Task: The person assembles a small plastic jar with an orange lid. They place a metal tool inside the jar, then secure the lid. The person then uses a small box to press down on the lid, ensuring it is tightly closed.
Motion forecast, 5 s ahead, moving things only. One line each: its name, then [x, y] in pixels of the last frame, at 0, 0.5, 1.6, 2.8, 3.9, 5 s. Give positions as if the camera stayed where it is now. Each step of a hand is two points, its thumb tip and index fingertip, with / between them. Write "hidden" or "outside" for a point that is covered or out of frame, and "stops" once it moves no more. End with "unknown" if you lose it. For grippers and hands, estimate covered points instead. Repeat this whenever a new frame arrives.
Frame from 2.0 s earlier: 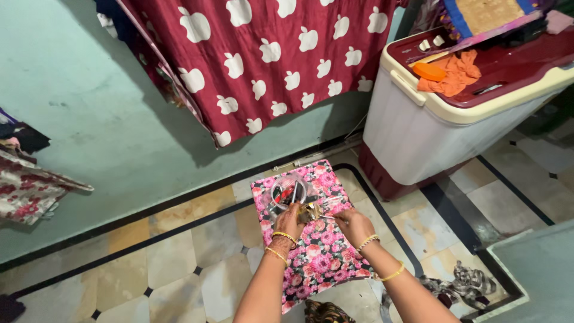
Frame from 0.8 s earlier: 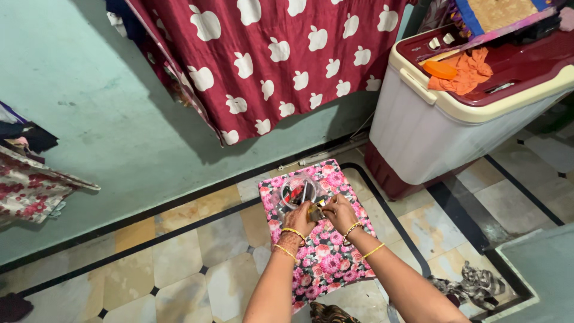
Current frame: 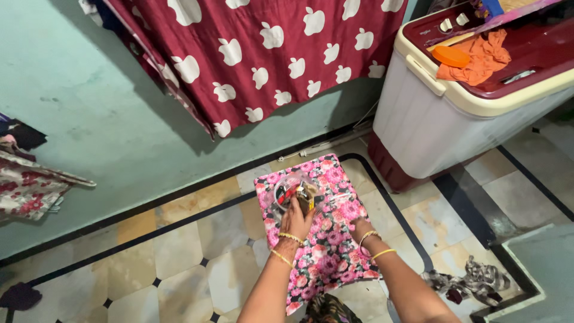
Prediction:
small yellow and dark box: [305, 201] [301, 208] [303, 204] [310, 208] [313, 208] [310, 215]
left hand: [313, 210]/[294, 193] [310, 217]/[291, 203] [312, 215]/[292, 197] [315, 219]/[305, 196] [320, 221]/[304, 199] [317, 226]/[301, 206]
right hand: [347, 232]/[347, 221] [335, 216]/[334, 202] [350, 249]/[348, 244] [324, 202]/[322, 195] [340, 226]/[343, 219] [343, 238]/[341, 232]

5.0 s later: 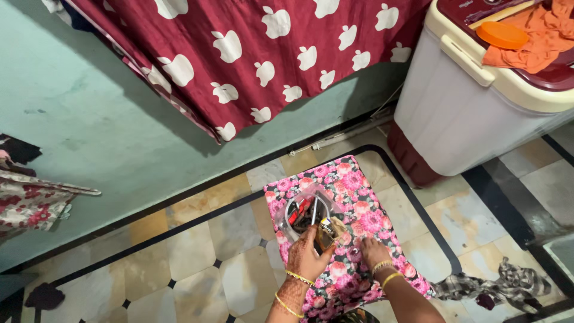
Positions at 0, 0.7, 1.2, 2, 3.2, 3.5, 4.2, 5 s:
small yellow and dark box: [326, 234] [330, 228] [349, 228] [373, 240] [372, 242] [367, 243] stops
left hand: [335, 247]/[316, 223] [337, 243]/[321, 220] [358, 247]/[348, 215] [375, 254]/[369, 222] [373, 257]/[366, 224] [373, 257]/[363, 221] [372, 266]/[370, 227] [374, 267]/[365, 228]
right hand: [363, 249]/[361, 241] [396, 287]/[394, 267] [410, 238]/[426, 214] [395, 236]/[396, 223] [398, 243]/[396, 238] [390, 247]/[391, 241] [388, 251]/[387, 246] [382, 253]/[385, 218]

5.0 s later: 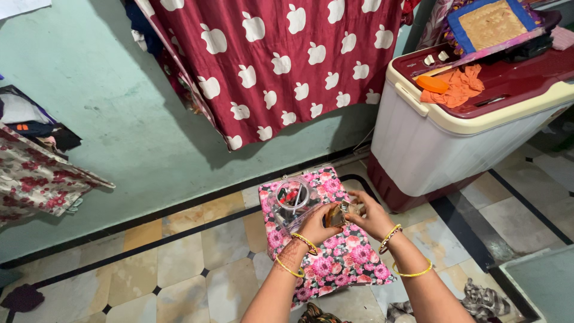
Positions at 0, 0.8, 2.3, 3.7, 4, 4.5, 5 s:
clear plastic jar: [291, 200] [291, 200] [291, 200] [304, 204] [314, 212] [316, 220] [321, 224]
small yellow and dark box: [336, 214] [338, 215] [337, 214] [382, 241] [378, 236] [373, 243] [376, 259]
left hand: [341, 231]/[336, 203] [336, 227]/[338, 203] [337, 225]/[334, 199] [307, 209]/[308, 210] [331, 221]/[330, 220] [304, 213]/[307, 208] [326, 217]/[328, 218]
right hand: [346, 218]/[350, 194] [345, 211]/[345, 204] [346, 213]/[345, 209] [396, 241]/[400, 233] [391, 237]/[395, 229] [386, 239]/[387, 233] [387, 256]/[389, 249]

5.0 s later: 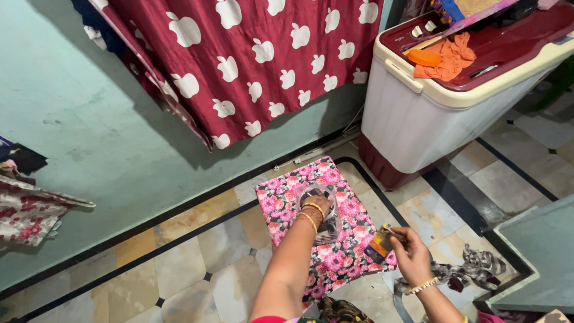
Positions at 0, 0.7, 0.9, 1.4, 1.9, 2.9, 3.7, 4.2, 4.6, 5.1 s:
small yellow and dark box: [381, 243] [388, 249] [378, 245] [328, 204] [308, 196] [256, 270] [260, 274] [276, 264] [281, 258] [278, 256]
left hand: [324, 205]/[325, 205] [322, 207]/[322, 200] [319, 201]/[325, 196] [289, 210]/[290, 202] [306, 200]/[301, 190] [259, 274]/[251, 270] [263, 279]/[255, 274] [279, 268]/[270, 262] [283, 263]/[276, 256] [282, 262]/[274, 255]
right hand: [392, 239]/[393, 231] [399, 245]/[400, 238] [389, 240]/[390, 233] [337, 202]/[328, 190] [325, 198]/[319, 188] [320, 191]/[320, 186] [331, 201]/[330, 194] [329, 205]/[329, 193] [329, 209]/[326, 194] [334, 213]/[333, 205]

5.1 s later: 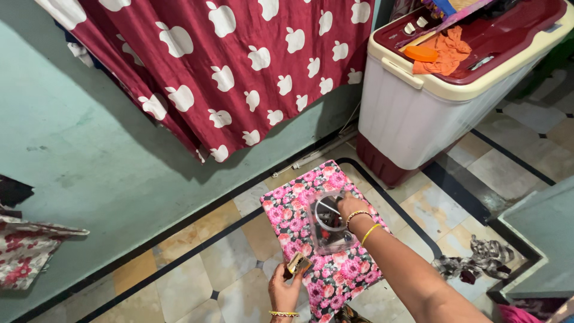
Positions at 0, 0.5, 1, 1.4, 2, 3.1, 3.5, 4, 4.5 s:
clear plastic jar: [330, 223] [327, 224] [330, 220] [338, 228] [338, 228] [328, 216] [331, 219] [321, 214] [324, 218]
small yellow and dark box: [297, 266] [303, 256] [300, 250] [330, 209] [338, 211] [331, 209] [334, 212] [317, 203] [315, 212]
left hand: [301, 271]/[293, 265] [306, 260]/[296, 253] [303, 255]/[295, 249] [328, 215]/[321, 203] [329, 219]/[332, 202] [323, 216]/[325, 209] [328, 219]/[325, 211] [318, 206]/[307, 205] [319, 216]/[309, 215]
right hand: [348, 215]/[345, 207] [340, 209]/[342, 202] [343, 212]/[342, 205] [352, 211]/[345, 193] [345, 211]/[343, 206] [438, 309]/[440, 300] [377, 265]/[374, 254] [402, 160]/[400, 151] [395, 93]/[401, 76]

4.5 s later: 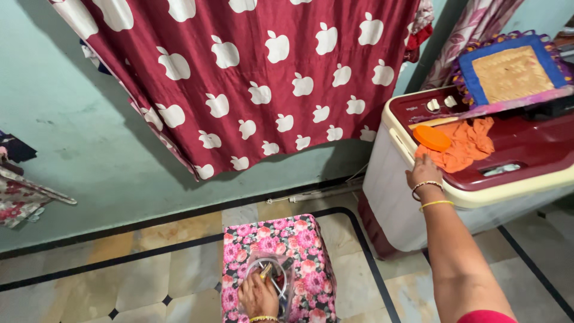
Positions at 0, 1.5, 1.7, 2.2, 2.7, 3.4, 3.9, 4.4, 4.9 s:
clear plastic jar: [272, 282] [273, 281] [274, 276] [283, 285] stops
orange round lid: [431, 137] [451, 162] [413, 229] [289, 265] [271, 272] [278, 268] [267, 271] [281, 262] [281, 262]
small yellow and dark box: [265, 271] [269, 268] [271, 267] [228, 267] [203, 294] [219, 296] [234, 292] [238, 292] [244, 295]
left hand: [267, 277]/[258, 271] [269, 273]/[262, 268] [272, 270]/[263, 265] [225, 269]/[215, 261] [200, 294]/[193, 285] [218, 295]/[212, 285] [232, 293]/[225, 281] [237, 293]/[232, 279] outside/[224, 290]
right hand: [405, 172]/[418, 156] [433, 190]/[454, 177] [414, 246]/[432, 236] [291, 280]/[291, 263] [272, 302]/[271, 251] [281, 289]/[285, 245] [269, 300]/[269, 247] [244, 291]/[242, 273] [271, 276]/[267, 276]

